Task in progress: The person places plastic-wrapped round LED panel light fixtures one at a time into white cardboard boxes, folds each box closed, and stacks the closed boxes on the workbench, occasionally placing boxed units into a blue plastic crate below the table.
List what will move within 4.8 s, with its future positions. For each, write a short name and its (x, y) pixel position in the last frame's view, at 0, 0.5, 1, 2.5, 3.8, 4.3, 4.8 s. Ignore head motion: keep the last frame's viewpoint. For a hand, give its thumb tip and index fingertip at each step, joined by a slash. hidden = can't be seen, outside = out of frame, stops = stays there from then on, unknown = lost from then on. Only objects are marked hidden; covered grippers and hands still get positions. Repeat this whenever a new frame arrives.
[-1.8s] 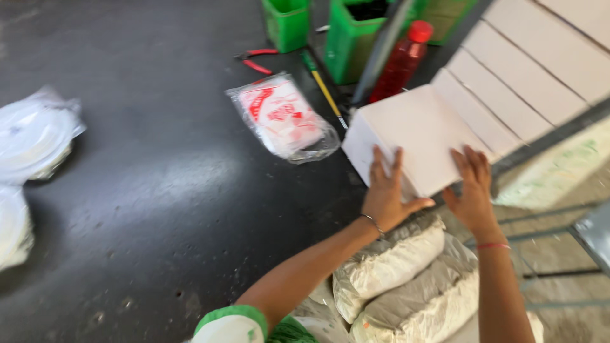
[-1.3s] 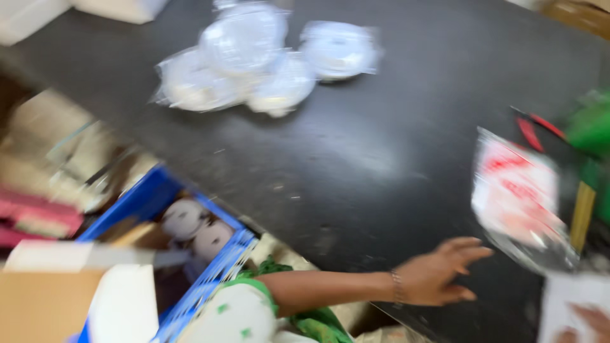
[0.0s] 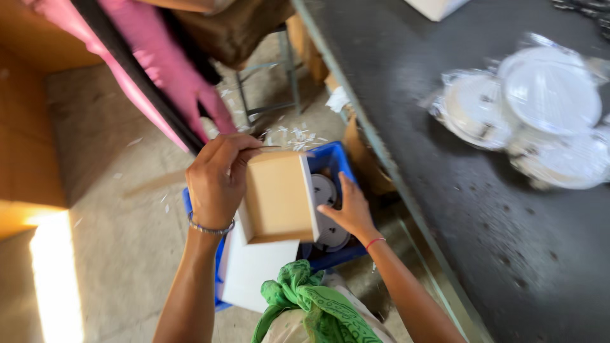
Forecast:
white cardboard box: (278, 196) (475, 245) outside outside outside outside outside
plastic-wrapped round LED light: (550, 91) (550, 91) (543, 94) (592, 323) (580, 323) stops
left hand: (251, 148)/(253, 142) outside (518, 119)/(496, 86) (549, 236)/(566, 232) (568, 246)/(557, 247) (513, 263)/(513, 261) (504, 265)/(515, 266)
right hand: (321, 209)/(344, 174) (476, 276)/(493, 258) outside outside outside outside outside

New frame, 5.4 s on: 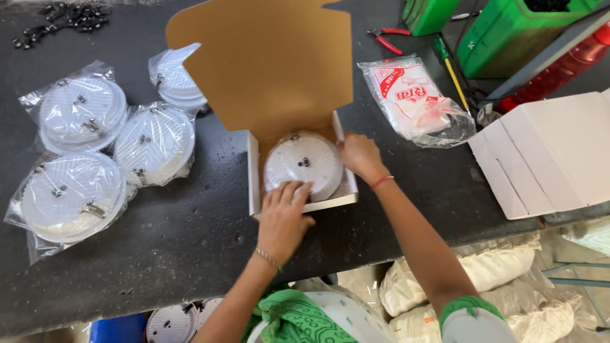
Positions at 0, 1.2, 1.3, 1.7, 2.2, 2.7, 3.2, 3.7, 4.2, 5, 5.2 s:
white cardboard box: (294, 143) (295, 152) (294, 151) (301, 186) (300, 182) (295, 119) (297, 113) (298, 115) (295, 123) (438, 155) (582, 134)
plastic-wrapped round LED light: (303, 168) (291, 184) (291, 184) hidden hidden hidden hidden hidden hidden hidden hidden
left hand: (311, 217)/(309, 197) (226, 98)/(211, 90) (236, 103)/(221, 87) (235, 187)/(248, 177) (262, 236)/(256, 197) (234, 104)/(221, 89) (228, 74)/(228, 72) (231, 79)/(227, 74) (232, 117)/(228, 103) (415, 243)/(450, 235) (534, 213)/(589, 212)
right hand: (340, 144)/(348, 145) (344, 91)/(357, 87) (340, 98)/(351, 90) (361, 175)/(349, 163) (343, 224)/(342, 187) (348, 100)/(349, 82) (351, 81)/(354, 76) (350, 90)/(353, 76) (342, 121)/(345, 103) (542, 198)/(524, 185) outside

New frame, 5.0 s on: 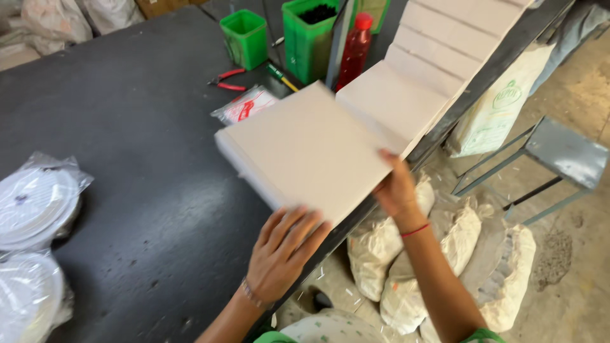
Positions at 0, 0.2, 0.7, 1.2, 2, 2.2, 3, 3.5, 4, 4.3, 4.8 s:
white cardboard box: (307, 157) (400, 89) (409, 86) (354, 109) stops
white cardboard box: hidden hidden hidden hidden outside outside outside (191, 216) (181, 218) (171, 218) (171, 218)
plastic-wrapped round LED light: (24, 300) (24, 300) (24, 300) (24, 300) (24, 300) (24, 300) (24, 300) (24, 300) (30, 291) (60, 300) (179, 267)
left hand: (309, 243)/(327, 221) (378, 168)/(402, 149) (402, 153)/(417, 123) (336, 188)/(326, 158) outside outside outside (234, 285)/(231, 269) (94, 280)/(38, 274) (110, 310)/(68, 296) (198, 312)/(167, 295)
right hand: (385, 152)/(373, 148) (470, 88)/(447, 84) (444, 111)/(448, 105) (385, 148)/(386, 140) outside outside outside (260, 260)/(258, 246) (248, 270)/(244, 258) (206, 271)/(201, 268) (207, 240)/(208, 219)

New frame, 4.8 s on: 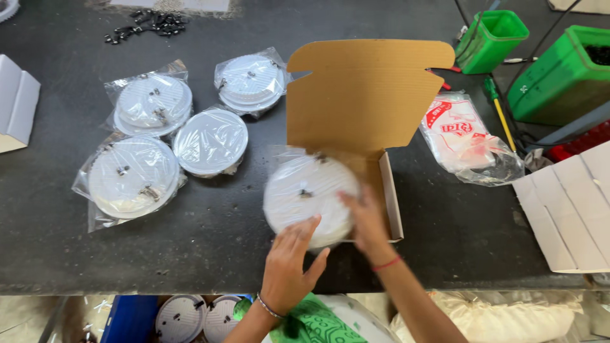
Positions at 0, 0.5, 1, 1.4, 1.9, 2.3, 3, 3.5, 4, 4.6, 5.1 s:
white cardboard box: (353, 157) (353, 157) (349, 164) (346, 206) (341, 199) (354, 141) (357, 133) (356, 134) (355, 144) (521, 193) outside
plastic-wrapped round LED light: (311, 198) (337, 198) (337, 198) hidden hidden hidden hidden hidden hidden hidden hidden
left hand: (318, 246)/(311, 216) (294, 137)/(263, 113) (305, 111)/(296, 89) (285, 202)/(298, 196) (297, 244)/(298, 209) (307, 123)/(297, 103) (311, 86)/(312, 79) (315, 92)/(314, 82) (322, 139)/(311, 109) (451, 270)/(493, 268) outside
right hand: (344, 196)/(351, 179) (396, 160)/(404, 154) (399, 127)/(416, 107) (404, 224)/(392, 203) (379, 254)/(384, 219) (416, 131)/(425, 116) (420, 106)/(424, 102) (418, 117)/(425, 101) (429, 145)/(433, 145) (573, 237)/(550, 216) outside

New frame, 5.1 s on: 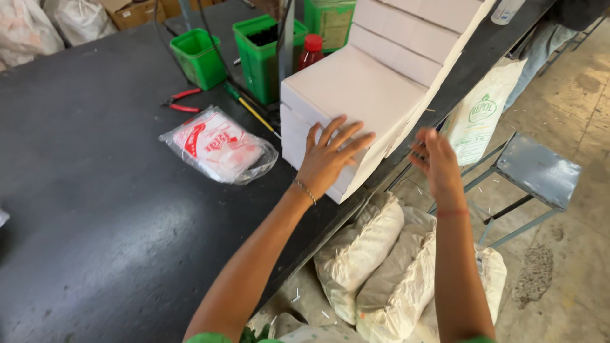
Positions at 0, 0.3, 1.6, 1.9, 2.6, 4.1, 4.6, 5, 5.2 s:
white cardboard box: (355, 95) (354, 96) hidden hidden hidden (299, 138) stops
white cardboard box: hidden hidden outside outside outside (156, 235) (180, 222) (190, 214) (191, 214)
plastic-wrapped round LED light: outside outside outside outside outside (145, 282) (137, 283) stops
left hand: (351, 157)/(373, 133) (365, 161)/(380, 133) outside outside outside (217, 301)/(215, 294) (133, 267)/(134, 264) (146, 259)/(154, 260) (144, 253)/(151, 250)
right hand: (433, 132)/(423, 130) (427, 152)/(424, 148) unknown

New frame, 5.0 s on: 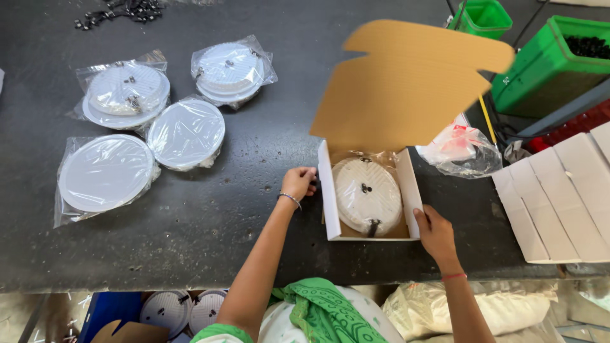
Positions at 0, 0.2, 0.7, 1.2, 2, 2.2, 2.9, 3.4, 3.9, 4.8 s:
white cardboard box: (376, 162) (379, 162) (374, 162) (377, 160) (368, 168) (368, 166) (368, 195) (370, 210) (362, 203) (381, 131)
left hand: (317, 169)/(318, 173) (320, 164)/(323, 165) (314, 163)/(311, 165) (315, 202)/(317, 201) (311, 147)/(277, 120) (314, 94)/(308, 77) (310, 175)/(326, 151) (308, 194)/(328, 187) (312, 244)/(320, 206) (336, 73)/(332, 76)
right hand: (416, 211)/(418, 210) (417, 211)/(418, 208) (413, 209)/(416, 208) (414, 209)/(417, 208) (432, 173)/(444, 167) (434, 114)/(457, 100) (442, 199)/(435, 173) (430, 224)/(418, 206) (392, 264)/(402, 223) (458, 105)/(459, 99)

